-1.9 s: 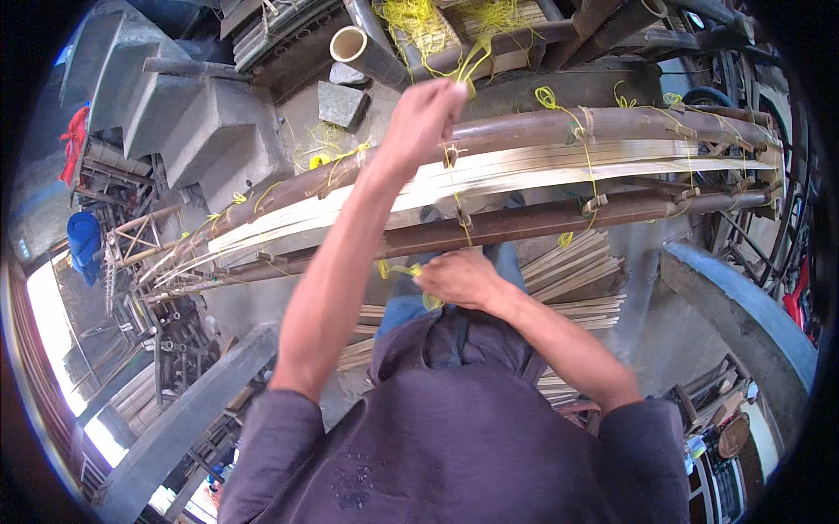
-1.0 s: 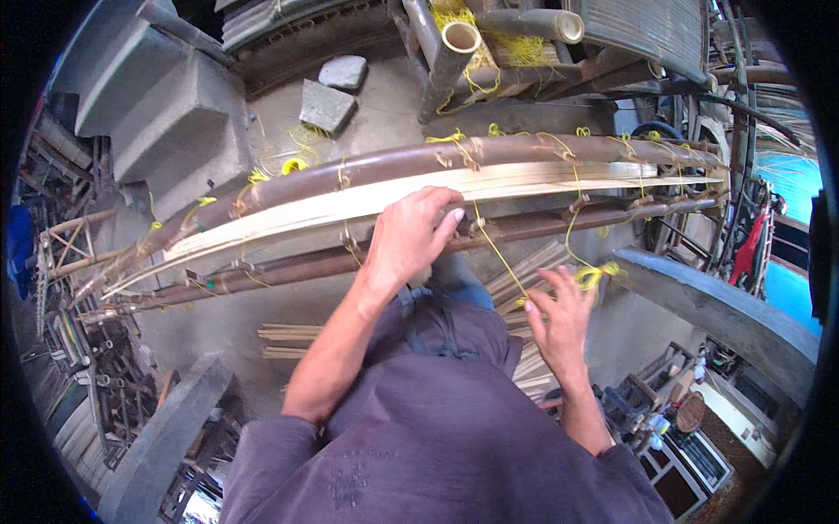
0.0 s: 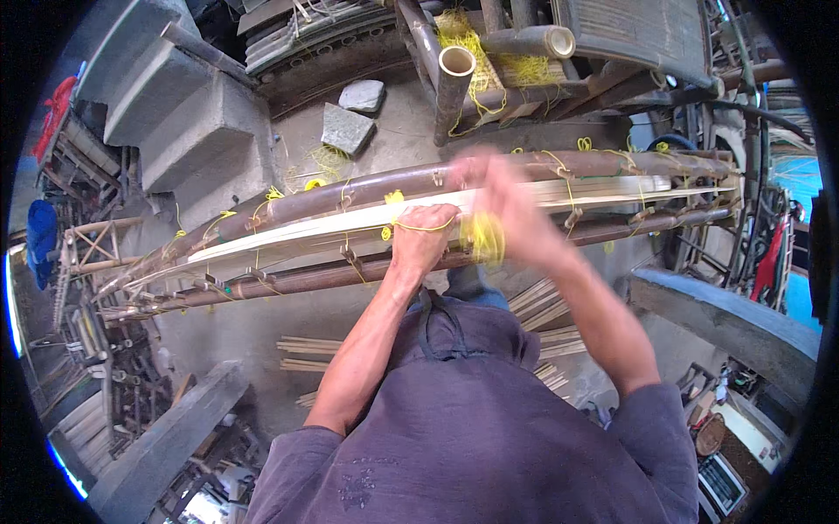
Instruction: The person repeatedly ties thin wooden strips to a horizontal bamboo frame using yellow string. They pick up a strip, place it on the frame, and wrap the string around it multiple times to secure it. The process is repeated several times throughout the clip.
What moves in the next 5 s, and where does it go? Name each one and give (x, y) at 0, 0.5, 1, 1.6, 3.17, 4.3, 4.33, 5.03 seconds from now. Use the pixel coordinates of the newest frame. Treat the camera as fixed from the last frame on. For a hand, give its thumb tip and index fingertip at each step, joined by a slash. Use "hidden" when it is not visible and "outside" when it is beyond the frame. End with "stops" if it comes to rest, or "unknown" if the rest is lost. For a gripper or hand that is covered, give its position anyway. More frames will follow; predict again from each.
yellow string with bundled ends: (452, 223) (453, 216) (327, 259) (352, 240) hidden hidden hidden hidden
yellow string with bundled ends: hidden hidden (228, 254) (228, 254) (185, 223) (237, 235) (223, 251) (223, 251)
yellow string with bundled ends: hidden hidden hidden hidden hidden (227, 261) (227, 261) (187, 213)
left hand: (457, 221)/(455, 216) (462, 133)/(458, 153) (342, 214)/(347, 203) (347, 232)/(344, 229) (265, 247)/(266, 243) (239, 171)/(243, 174) (226, 172)/(233, 174) (165, 240)/(177, 247)
right hand: (443, 213)/(437, 197) (436, 301)/(429, 291) (348, 308)/(351, 299) (315, 220)/(322, 226) (206, 223)/(230, 228) (245, 327)/(257, 301) (242, 325)/(264, 297) (201, 183)/(207, 195)

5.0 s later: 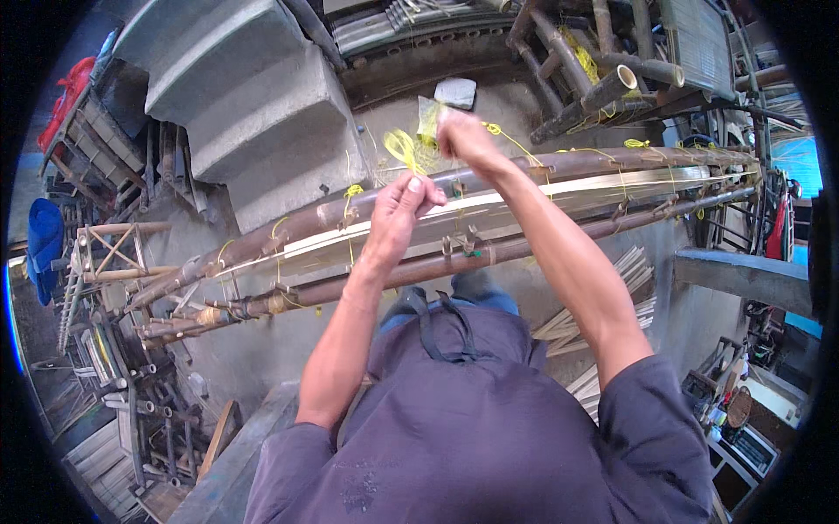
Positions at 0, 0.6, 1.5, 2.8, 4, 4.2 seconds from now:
yellow string with bundled ends: (417, 157) (452, 224) hidden (443, 226) stops
yellow string with bundled ends: (350, 236) (339, 227) (328, 217) (445, 241) stops
left hand: (415, 180)/(432, 194) (434, 140)/(428, 155) (365, 240)/(358, 236) (222, 232)/(231, 228) (268, 259)/(279, 261) (279, 195)/(280, 209)
right hand: (441, 123)/(436, 142) (428, 331)/(434, 297) (325, 182)/(345, 194) (317, 259)/(327, 255) (274, 330)/(284, 330) (237, 361)/(250, 358)

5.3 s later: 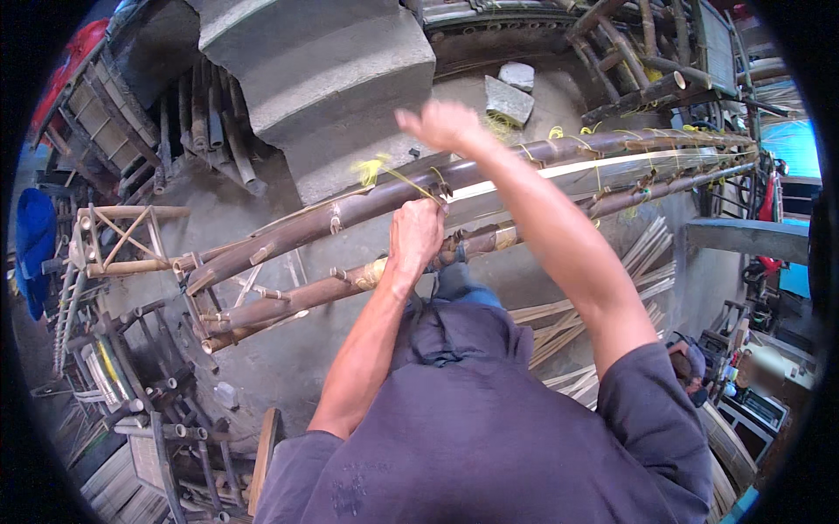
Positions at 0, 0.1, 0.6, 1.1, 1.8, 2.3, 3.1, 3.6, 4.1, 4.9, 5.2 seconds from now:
long thin bamboo strip: hidden hidden hidden (635, 335) (571, 335) (624, 300) (761, 277) (693, 152) (709, 154) (770, 158) (735, 147)
yellow string with bundled ends: (400, 177) (422, 173) (440, 213) (367, 180) hidden hidden hidden hidden hidden hidden hidden
left hand: (442, 208)/(439, 207) (443, 207)/(439, 206) (420, 122)/(412, 147) (387, 130)/(369, 129) (600, 193)/(612, 180) (570, 215)/(583, 195) (715, 275)/(721, 258) (544, 174)/(551, 157) (674, 178)/(676, 163) (777, 198)/(780, 199) (737, 144)/(734, 140)
right hand: (403, 116)/(427, 126) (405, 129)/(418, 145) (407, 314)/(411, 312) (555, 343)/(559, 334) (563, 343)/(563, 347) (569, 346)/(569, 349) (696, 376)/(717, 346) (530, 365)/(524, 366) (623, 292)/(621, 292) (670, 289)/(666, 290) (687, 240)/(683, 245)

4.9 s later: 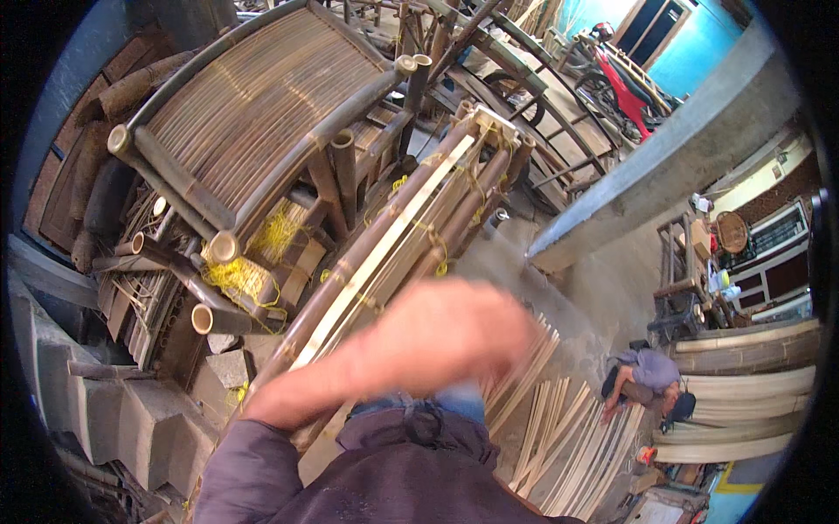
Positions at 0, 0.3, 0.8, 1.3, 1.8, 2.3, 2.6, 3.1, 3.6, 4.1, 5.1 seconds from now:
long thin bamboo strip: (380, 255) (388, 231) (401, 229) (388, 240) (399, 222) (422, 202) (422, 202) (430, 194) (437, 177) (403, 232) (356, 327)
yellow string with bundled ends: hidden (462, 167) (462, 167) (415, 146) (448, 175) (445, 174) (445, 161) stops
yellow string with bundled ends: hidden (486, 131) (486, 131) (486, 131) (486, 131) (486, 131) (486, 131) (452, 109) (478, 128) (473, 119) (473, 119)
yellow string with bundled ends: hidden hidden hidden (402, 213) (402, 213) hidden hidden hidden hidden hidden (379, 205)
left hand: (492, 364)/(509, 352) (406, 199)/(397, 197) (436, 180)/(430, 181) (442, 184)/(440, 184) (445, 172)/(438, 180) (404, 154)/(399, 168) (477, 131)/(465, 128) (475, 140)/(470, 138) (479, 119)/(477, 126) (385, 131)/(376, 143) (399, 243)/(394, 242)
right hand: (489, 442)/(485, 446) (497, 341)/(498, 348) (486, 254)/(476, 245) (417, 145)/(404, 149) (475, 223)/(480, 223) (478, 239)/(472, 236) (504, 184)/(498, 180) (446, 90)/(434, 90) (499, 189)/(502, 190) (540, 212)/(520, 193) (353, 195)/(367, 207)

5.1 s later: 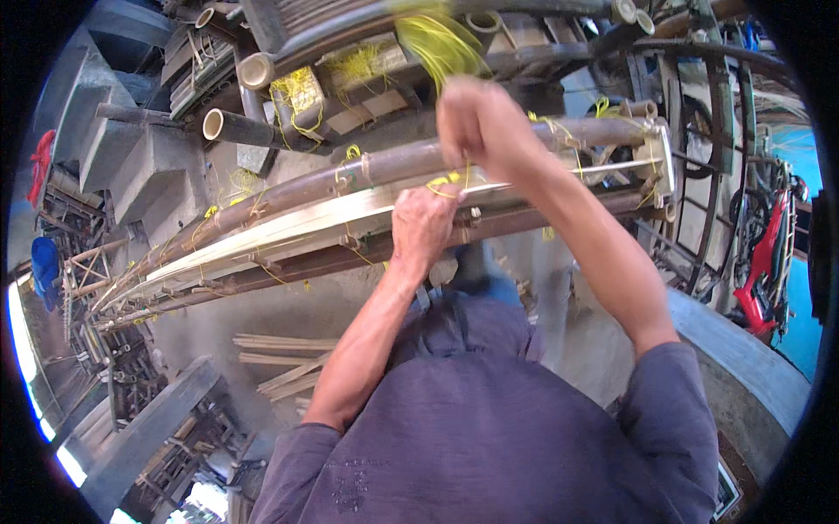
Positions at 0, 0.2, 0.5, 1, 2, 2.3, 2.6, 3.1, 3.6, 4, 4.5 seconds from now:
long thin bamboo strip: (367, 214) (351, 218) (385, 211) (385, 211) (379, 212) (361, 217) (361, 217) (294, 225) (331, 220) (317, 222) (317, 222)
yellow string with bundled ends: (452, 164) (474, 201) (465, 190) (476, 183) (476, 183) (476, 183) (476, 183) (476, 183) (476, 183) (476, 183) hidden
yellow string with bundled ends: hidden (351, 208) (351, 208) (351, 208) (355, 215) (352, 215) (381, 182) (361, 193) (334, 211) stops
yellow string with bundled ends: hidden hidden hidden hidden hidden hidden (266, 232) (206, 226) (266, 249) (276, 227) (244, 239)
left hand: (457, 200)/(455, 192) (467, 193)/(461, 189) (466, 99)/(463, 117) (329, 126)/(334, 123) (354, 218)/(351, 213) (361, 124)/(362, 139) (304, 82)/(303, 82) (263, 234)/(267, 230) (266, 235)/(267, 234) (288, 146)/(287, 160) (197, 240)/(207, 235)
right hand: (446, 115)/(452, 139) (442, 280)/(450, 276) (430, 282)/(440, 282) (471, 272)/(459, 251) (334, 299)/(349, 300) (345, 298)/(354, 298) (328, 340)/(304, 302) (192, 238)/(194, 225) (251, 302)/(264, 302) (285, 304)/(291, 303) (225, 306)/(235, 298)

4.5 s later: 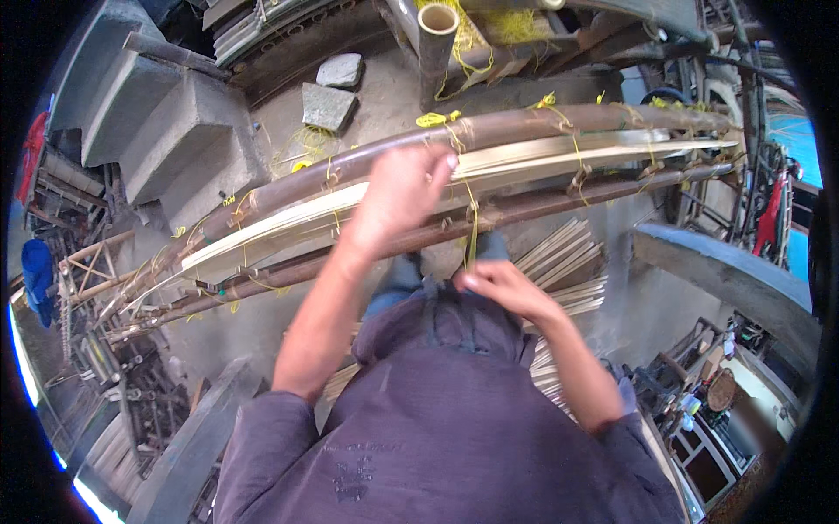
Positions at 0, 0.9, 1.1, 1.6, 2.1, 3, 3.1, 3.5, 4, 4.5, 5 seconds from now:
long thin bamboo strip: (472, 176) (472, 176) (472, 176) (472, 176) (414, 173) (438, 172) (438, 172) (486, 161) stops
yellow string with bundled ends: (471, 203) (461, 191) (449, 187) (480, 181) (480, 181) (480, 181) (480, 181) (478, 217) (459, 188) stops
yellow string with bundled ends: hidden (337, 221) (338, 223) (341, 227) (316, 187) (325, 228) (325, 228) (325, 228) hidden hidden hidden
left hand: (451, 164)/(446, 163) (457, 166)/(452, 170) (430, 86)/(424, 96) (318, 154)/(321, 147) (334, 211)/(334, 210) (312, 117)/(307, 121) (360, 149)/(363, 149) (448, 235)/(452, 215) (461, 97)/(453, 112) (446, 109)/(432, 99) (331, 95)/(329, 94)
right hand: (472, 266)/(471, 257) (426, 270)/(437, 266) (431, 280)/(439, 279) (353, 289)/(355, 272) (285, 107)/(293, 116) (415, 290)/(414, 273) (479, 251)/(486, 238) (457, 232)/(457, 221) (429, 280)/(443, 275) (418, 275)/(434, 276) (531, 162)/(521, 149)

